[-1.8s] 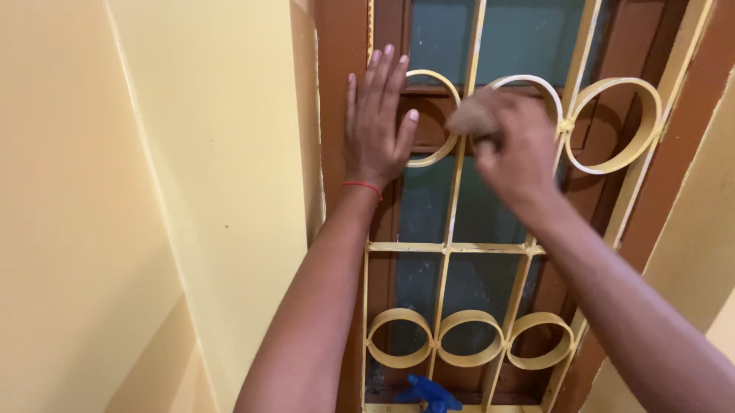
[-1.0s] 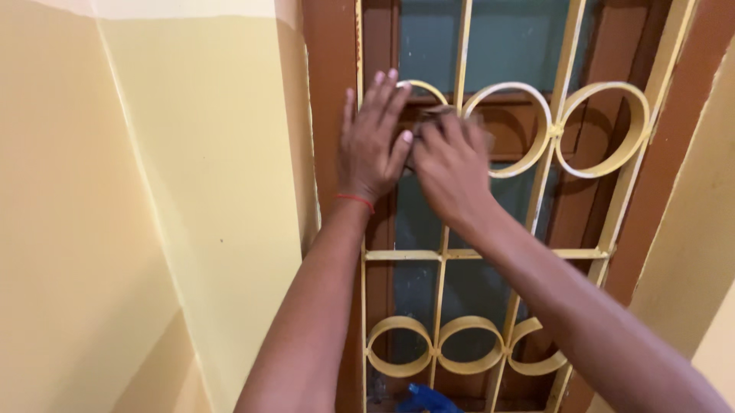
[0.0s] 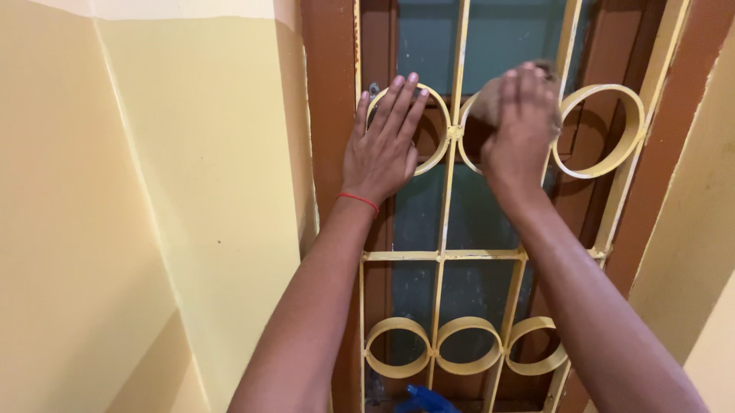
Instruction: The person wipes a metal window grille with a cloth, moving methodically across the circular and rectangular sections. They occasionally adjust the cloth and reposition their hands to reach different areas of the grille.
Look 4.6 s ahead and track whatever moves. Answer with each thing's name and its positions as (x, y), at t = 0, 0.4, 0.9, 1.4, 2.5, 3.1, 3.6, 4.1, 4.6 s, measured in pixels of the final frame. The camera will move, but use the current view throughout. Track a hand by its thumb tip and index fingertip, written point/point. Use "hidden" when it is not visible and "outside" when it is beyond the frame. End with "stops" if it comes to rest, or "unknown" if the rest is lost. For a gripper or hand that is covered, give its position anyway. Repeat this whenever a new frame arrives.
brown cloth: (512, 100) (513, 98) (485, 166) (599, 132) (602, 197) (685, 20) (649, 126) (662, 96) (638, 153)
left hand: (404, 140)/(423, 88) (406, 140)/(425, 88) (425, 140)/(425, 81) (510, 140)/(526, 80) (507, 143)/(526, 85) (504, 146)/(522, 89) (499, 152)/(513, 98) (498, 157)/(509, 105) (490, 159)/(499, 107)
right hand: (516, 128)/(503, 73) (524, 121)/(520, 65) (484, 200)/(463, 162) (598, 168)/(588, 121) (580, 223)/(566, 186) (659, 48)/outside (624, 152)/(671, 107) (639, 114)/(687, 65) (613, 176)/(657, 130)

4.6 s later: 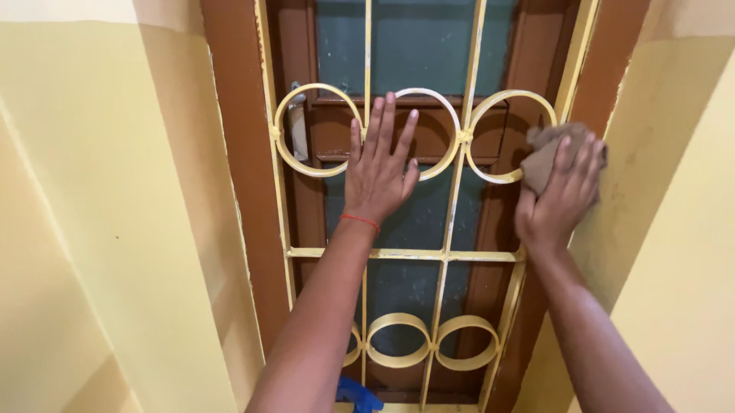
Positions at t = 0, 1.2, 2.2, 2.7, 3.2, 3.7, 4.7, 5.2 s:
brown cloth: (554, 157) (527, 84) (494, 110) (502, 98) (501, 103) (500, 107) (531, 108) (512, 97)
right hand: (533, 179)/(569, 136) (506, 103)/(530, 57) (489, 141)/(483, 97) (492, 138)/(479, 96) (507, 146)/(483, 105) (496, 145)/(481, 101) (542, 133)/(546, 74) (528, 125)/(514, 75)

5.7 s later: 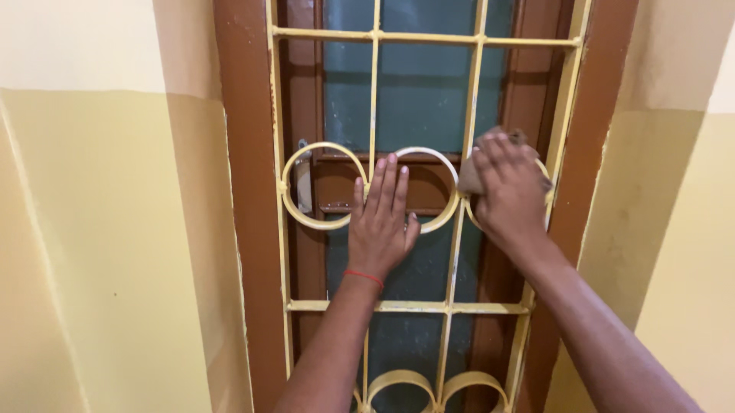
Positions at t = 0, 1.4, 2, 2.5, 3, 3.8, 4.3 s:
brown cloth: (491, 164) (492, 189) (477, 227) (464, 195) (454, 170) (453, 242) (451, 209)
left hand: (410, 214)/(402, 166) (409, 210)/(403, 163) (408, 209)/(400, 162) (405, 209)/(396, 163) (407, 211)/(393, 167) (382, 234)/(388, 193) (381, 236)/(386, 196)
right hand: (494, 185)/(483, 145) (496, 229)/(493, 179) (467, 271)/(446, 232) (460, 227)/(437, 188) (439, 198)/(433, 157) (445, 273)/(429, 238) (436, 243)/(420, 203)

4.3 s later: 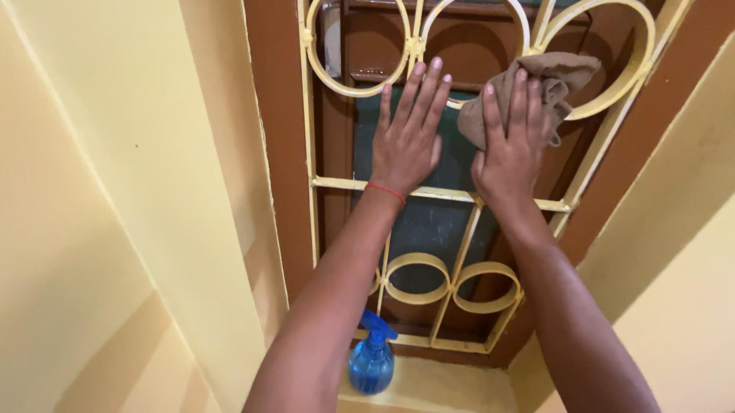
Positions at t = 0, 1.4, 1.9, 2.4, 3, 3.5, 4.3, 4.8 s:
brown cloth: (526, 98) (413, 167) (414, 147) (418, 129) (340, 55) (332, 172) (329, 185) outside
left hand: (429, 127)/(446, 73) (333, 115)/(339, 60) (335, 112)/(341, 57) (332, 115)/(341, 59) (318, 70)/outside (303, 83)/(263, 5) (286, 60)/outside (271, 31)/outside
right hand: (493, 141)/(486, 86) (403, 200)/(385, 159) (396, 189)/(380, 141) (403, 171)/(389, 121) (295, 123)/(292, 67) (302, 211)/(293, 190) (309, 200)/(294, 179) outside

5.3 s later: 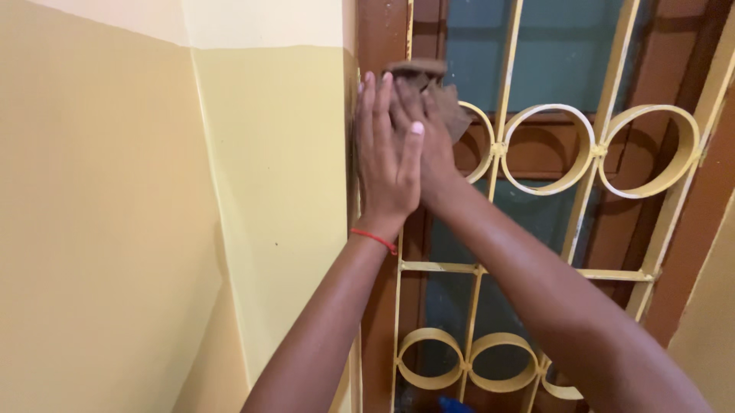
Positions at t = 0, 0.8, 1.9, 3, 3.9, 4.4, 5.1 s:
brown cloth: (426, 95) (493, 108) (472, 175) (511, 48) outside outside outside
left hand: (415, 124)/(387, 76) (437, 133)/(413, 87) (447, 128)/(417, 81) (452, 55)/outside (489, 15)/outside outside outside
right hand: (379, 137)/(374, 91) (470, 140)/(461, 97) (449, 225)/(433, 204) (516, 94)/(492, 55) outside outside outside

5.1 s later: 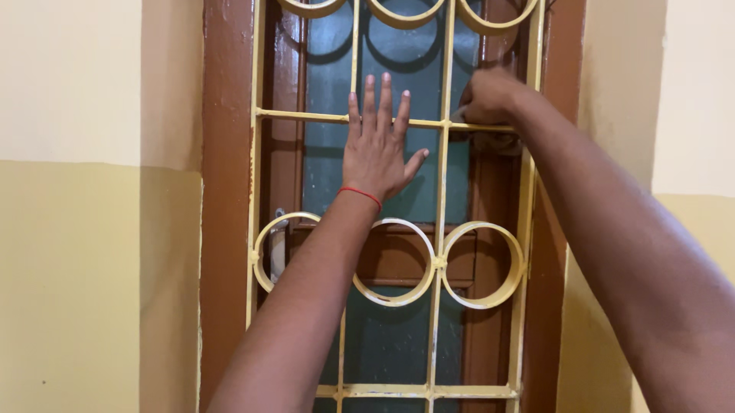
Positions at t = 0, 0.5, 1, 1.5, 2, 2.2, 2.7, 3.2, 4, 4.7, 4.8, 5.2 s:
brown cloth: (489, 134) (481, 127) (502, 100) (557, 75) (552, 92) (545, 124) (546, 207) (539, 165) (507, 227) (472, 247) (476, 266) (475, 255)
left hand: (427, 150)/(404, 89) (426, 150)/(406, 90) (394, 145)/(408, 93) (398, 148)/(407, 95) (410, 156)/(405, 106) (414, 167)/(409, 113) (416, 219)/(404, 173) (414, 228)/(402, 183) (407, 240)/(394, 197) (407, 245)/(398, 197) (406, 247)/(397, 198) (376, 247)/(353, 202)
right hand: (468, 113)/(465, 104) (473, 100)/(460, 90) (507, 131)/(498, 98) (517, 89)/(548, 51) (517, 113)/(541, 75) (511, 144)/(534, 107) (517, 233)/(533, 194) (512, 181)/(529, 143) (476, 237)/(495, 205) (449, 282)/(444, 242) (458, 300)/(447, 264) (463, 293)/(450, 262)

